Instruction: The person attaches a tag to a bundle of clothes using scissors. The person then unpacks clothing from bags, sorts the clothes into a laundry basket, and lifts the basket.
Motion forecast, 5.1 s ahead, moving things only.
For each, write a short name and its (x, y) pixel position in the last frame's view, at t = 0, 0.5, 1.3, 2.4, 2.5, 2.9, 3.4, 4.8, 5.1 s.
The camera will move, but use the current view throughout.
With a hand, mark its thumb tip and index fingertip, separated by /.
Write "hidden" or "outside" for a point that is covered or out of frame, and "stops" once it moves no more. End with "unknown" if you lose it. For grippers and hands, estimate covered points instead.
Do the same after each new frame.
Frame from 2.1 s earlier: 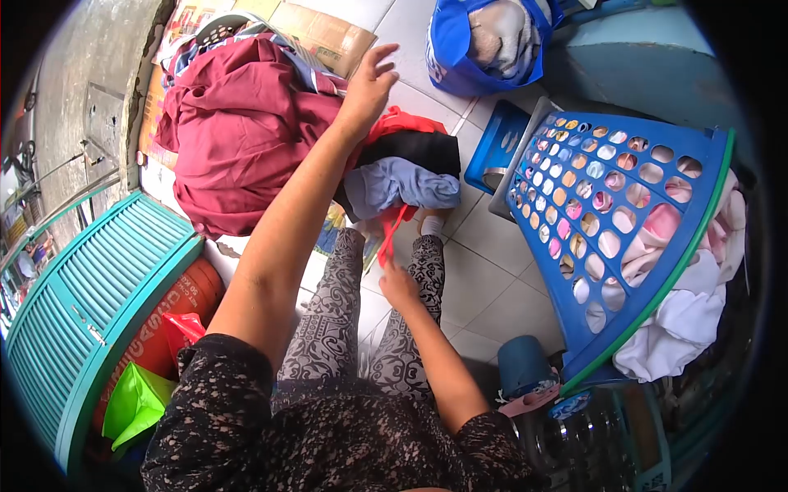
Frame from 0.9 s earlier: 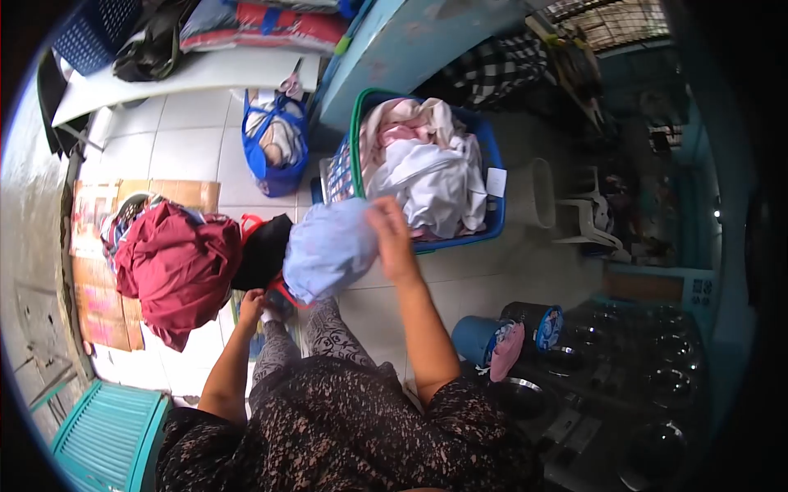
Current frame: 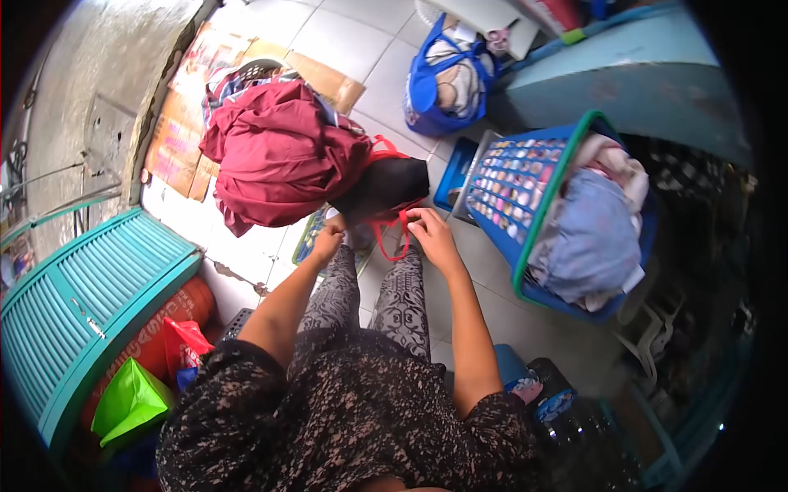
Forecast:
large black garment: (385, 187) (375, 192) (391, 241) (274, 120) (279, 113) (274, 125) stops
mustard yellow garment: hidden (381, 173) (381, 173) (381, 173) (381, 173) (391, 167) (408, 205) (547, 311) (662, 388)
red tote bag: (392, 197) (376, 176) (376, 176) (376, 176) (387, 176) (387, 190) stops
left hand: (340, 235)/(342, 230) (351, 216)/(355, 221) (386, 228)/(396, 224) (290, 162)/(284, 126) (287, 153)/(284, 122) (281, 155)/(282, 129) (320, 180)/(314, 157) (401, 245)/(397, 236) (392, 251)/(391, 246)
right hand: (414, 227)/(414, 213) (400, 194)/(402, 185) (392, 277)/(428, 249) (384, 221)/(385, 218) (398, 211)/(402, 206) (383, 187)/(381, 181) (441, 233)/(440, 232) (595, 388)/(605, 383) unknown

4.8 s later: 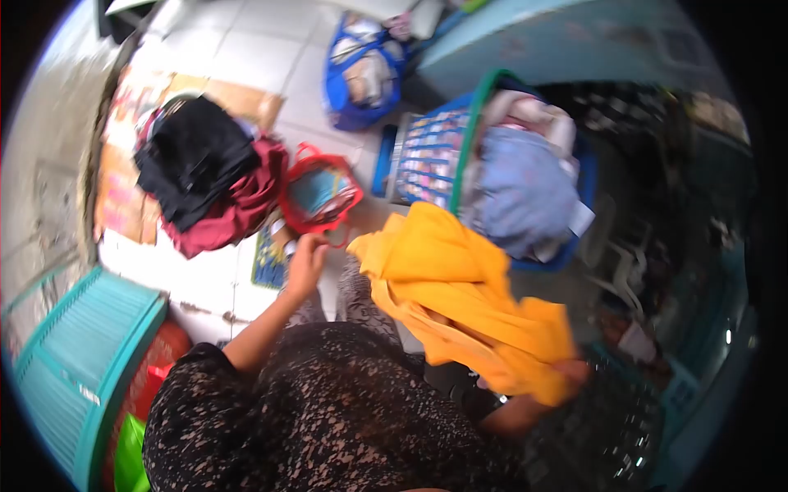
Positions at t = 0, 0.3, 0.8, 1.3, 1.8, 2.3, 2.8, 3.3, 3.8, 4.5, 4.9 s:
mustard yellow garment: (462, 301) (631, 353) (654, 255) (515, 169) (507, 165) (537, 189) (556, 243) (536, 327) (174, 199) (203, 171) (203, 171)
bundle of pastel patterned clothes: hidden hidden hidden hidden hidden hidden hidden hidden hidden (344, 188) (314, 217)
left hand: (328, 250)/(323, 242) (325, 256)/(323, 251) (318, 265)/(317, 260) (304, 257)/(301, 254) (297, 259)/(295, 254) (346, 247)/(351, 236) (419, 217)/(426, 204) (329, 283)/(379, 201) (143, 219)/(148, 200) (274, 214)/(271, 193) (296, 206)/(297, 207)

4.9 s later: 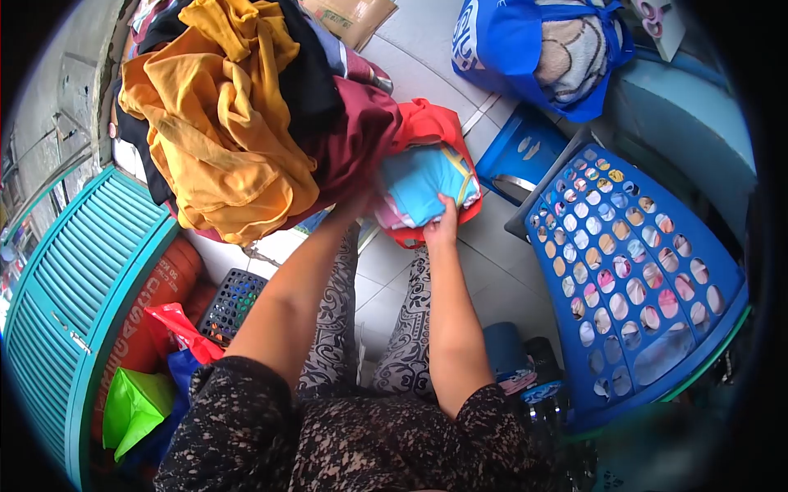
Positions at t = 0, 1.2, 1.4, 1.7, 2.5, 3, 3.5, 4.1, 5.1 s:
bundle of pastel patterned clothes: (396, 212) outside (673, 449) (668, 396) (663, 380) (659, 406) (665, 396) stops
turquoise cloth with yellow trim: (427, 182) outside outside (639, 421) (673, 422) (666, 480) (703, 388) (710, 384) (710, 384)
small pinkish white garment: hidden hidden hidden hidden hidden hidden hidden (429, 209) (413, 252)
mauve and white printed garment: hidden hidden hidden hidden hidden hidden hidden (405, 191) (448, 273)
small black garment: hidden hidden hidden hidden hidden hidden hidden (461, 188) (503, 261)
right hand: (441, 195)/(441, 190) outside (638, 491)/(651, 457) (644, 421)/(646, 411) (653, 432)/(662, 421) unknown

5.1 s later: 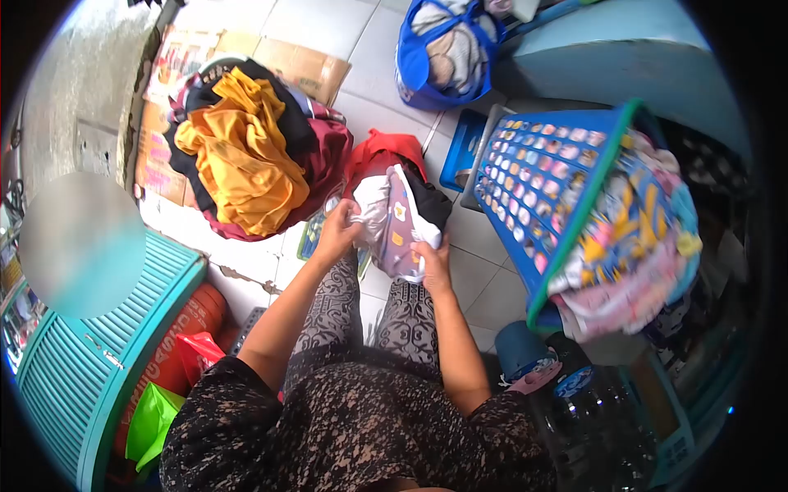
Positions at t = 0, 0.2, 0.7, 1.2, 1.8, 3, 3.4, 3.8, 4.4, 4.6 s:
small pinkish white garment: (371, 212) (368, 248) (680, 410) (638, 358) hidden hidden hidden hidden hidden hidden
mauve and white printed garment: (404, 228) (449, 247) (707, 411) (655, 287) (655, 287) (655, 287) (655, 287) (655, 287) (655, 287) hidden
small black garment: (431, 200) (520, 249) (657, 393) hidden (97, 290) (237, 147) stops
charcoal garment: hidden hidden hidden hidden (380, 200) (380, 200) (393, 210) (389, 219) (383, 269) (424, 253)
white printed and pink checked clothes: hidden hidden hidden hidden hidden hidden (378, 189) (385, 195) (457, 247) (603, 271)
red tote bag: (388, 160) (388, 160) (388, 160) (388, 160) (388, 160) (389, 184) (402, 181) stops
left hand: (361, 225)/(358, 214) (351, 262)/(350, 243) (686, 390)/(700, 362) (649, 321)/(656, 277) (70, 348)/(74, 256) (383, 205)/(385, 206) (381, 204)/(387, 205) (391, 209)/(393, 210) (363, 293)/(378, 284) (419, 312)/(439, 289)
right hand: (415, 244)/(428, 222) (481, 314)/(486, 284) unknown

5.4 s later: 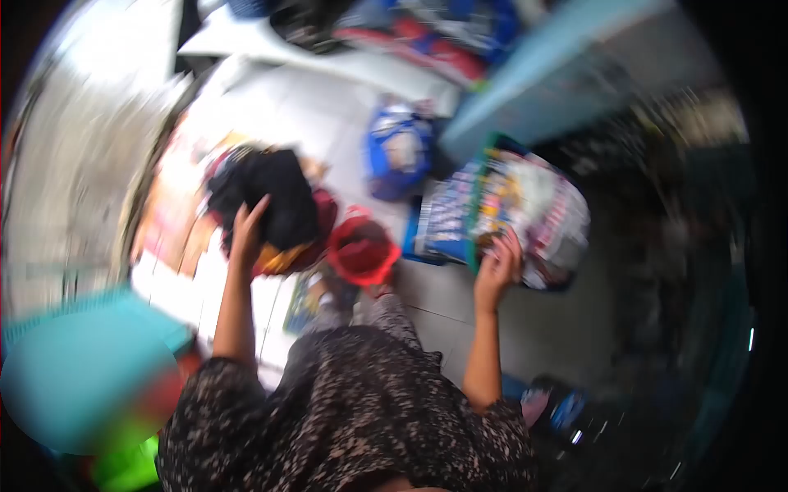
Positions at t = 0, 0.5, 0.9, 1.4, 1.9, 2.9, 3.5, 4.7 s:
charcoal garment: (271, 197) (252, 194) (258, 202) stops
rust orange garment: hidden hidden (359, 244) (353, 250) (371, 228) (433, 295) (433, 289) (394, 243)
light pink garment: hidden hidden hidden hidden (396, 225) (452, 242) (522, 244) (584, 205)
red tote bag: (362, 248) (362, 248) (362, 241) (364, 232) stops
left hand: (268, 204)/(268, 193) (239, 222)/(226, 210) (339, 295)/(341, 288) (353, 272)/(347, 270) (355, 257)/(353, 252) (443, 244)/(459, 251) (424, 256)/(446, 248) (379, 207)/(410, 208)
right hand: (495, 255)/(496, 243) (381, 292)/(378, 286) (372, 269)/(371, 261) (364, 255)/(362, 252) (381, 233)/(387, 216) (451, 272)/(453, 243) (584, 299)/(585, 277) (480, 237)/(486, 222)

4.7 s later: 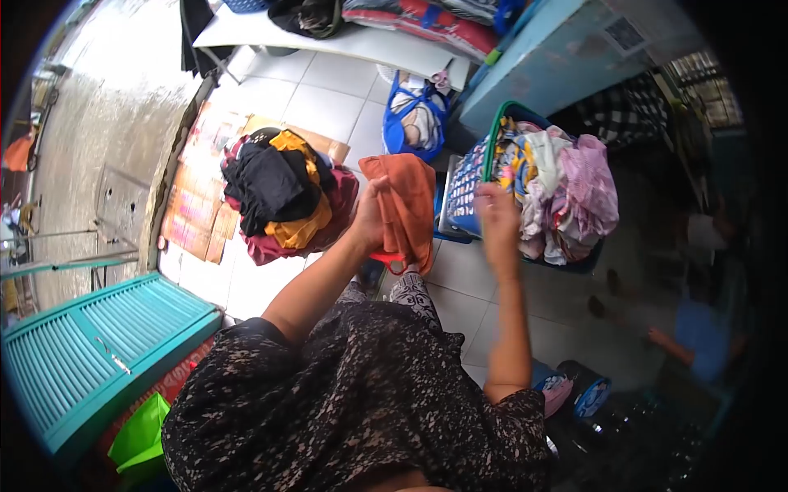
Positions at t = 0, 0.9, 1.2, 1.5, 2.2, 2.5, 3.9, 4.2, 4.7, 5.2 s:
rust orange garment: (401, 209) (381, 197) (274, 178) (265, 172) (278, 180) (270, 195) (351, 251) (305, 249) (287, 276) (348, 269)
dark gray garment: hidden hidden hidden hidden hidden hidden (360, 222) (349, 222) (259, 187) (312, 165)
navy floral garment: hidden hidden hidden hidden hidden hidden (408, 222) (413, 214) (298, 143) (279, 194)
left hand: (388, 177)/(418, 178) (338, 202)/(340, 188) (249, 167)/(247, 154) (251, 201)/(236, 185) (255, 173)/(242, 178) (269, 209)/(262, 207) (346, 230)/(347, 231) (307, 215)/(311, 212) (279, 261)/(290, 262) (338, 265)/(351, 268)
right hand: (485, 204)/(490, 190) (392, 135)/(387, 136) (321, 160)/(323, 155) (326, 247)/(325, 236) (401, 231)/(399, 228) (392, 226)/(390, 222) (420, 212)/(420, 206) (407, 184)/(406, 179) (269, 189)/(263, 179) (385, 241)/(385, 233)

